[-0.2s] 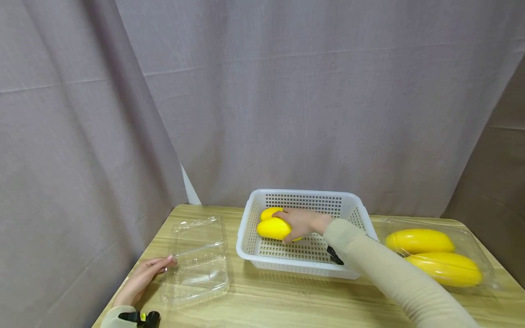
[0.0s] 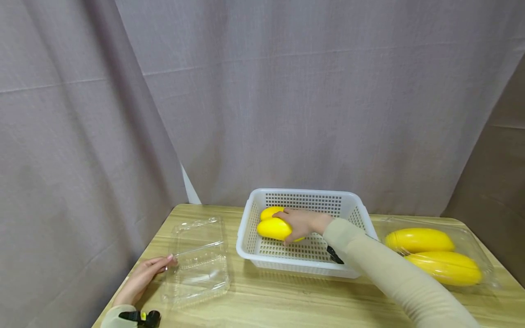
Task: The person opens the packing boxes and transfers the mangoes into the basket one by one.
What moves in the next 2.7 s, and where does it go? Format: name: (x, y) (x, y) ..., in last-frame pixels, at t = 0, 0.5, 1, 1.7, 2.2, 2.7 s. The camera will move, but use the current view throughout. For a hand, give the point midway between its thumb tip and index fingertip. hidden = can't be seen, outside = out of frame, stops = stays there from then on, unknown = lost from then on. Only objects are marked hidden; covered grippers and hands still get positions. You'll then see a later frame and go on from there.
clear plastic clamshell box: (196, 261) (197, 261) (195, 256) (195, 250) stops
left hand: (184, 257) (184, 256) (182, 253) (178, 248) (177, 251) (178, 246)

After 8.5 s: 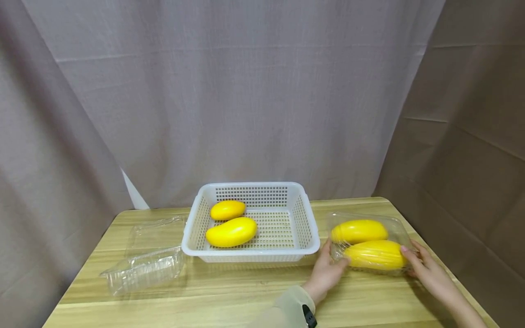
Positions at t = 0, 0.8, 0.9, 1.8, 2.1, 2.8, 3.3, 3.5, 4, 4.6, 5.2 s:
right hand: (416, 243) (362, 248) (360, 248) (357, 245) (361, 247) (372, 249) (387, 250) (398, 250) (406, 250) stops

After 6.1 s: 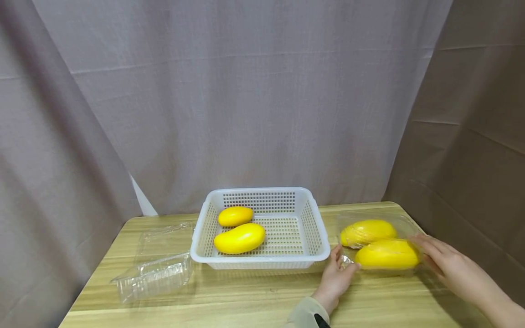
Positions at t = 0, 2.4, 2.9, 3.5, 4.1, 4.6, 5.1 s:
large yellow mango: (368, 233) (368, 233) (368, 233) (368, 233) (368, 233) (378, 250) (375, 251)
clear plastic clamshell box: (381, 241) (374, 234) (374, 234) (376, 235) (378, 243) (380, 251) (380, 252)
left hand: (357, 253) (353, 257) (354, 257) (357, 257) (361, 255) (370, 250) (374, 251)

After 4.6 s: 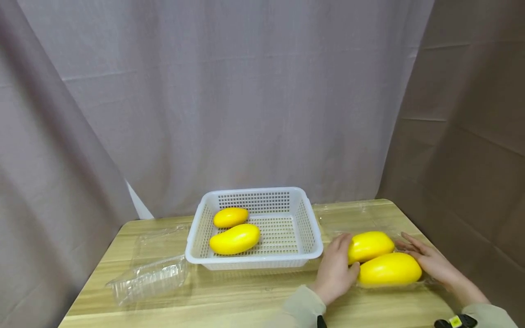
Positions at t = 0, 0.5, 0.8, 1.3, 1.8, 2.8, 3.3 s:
large yellow mango: (366, 246) (365, 247) (365, 248) (366, 248) (366, 246) (395, 226) (365, 194)
left hand: (362, 247) (366, 248) (366, 250) (364, 250) (368, 246) (389, 227) (363, 196)

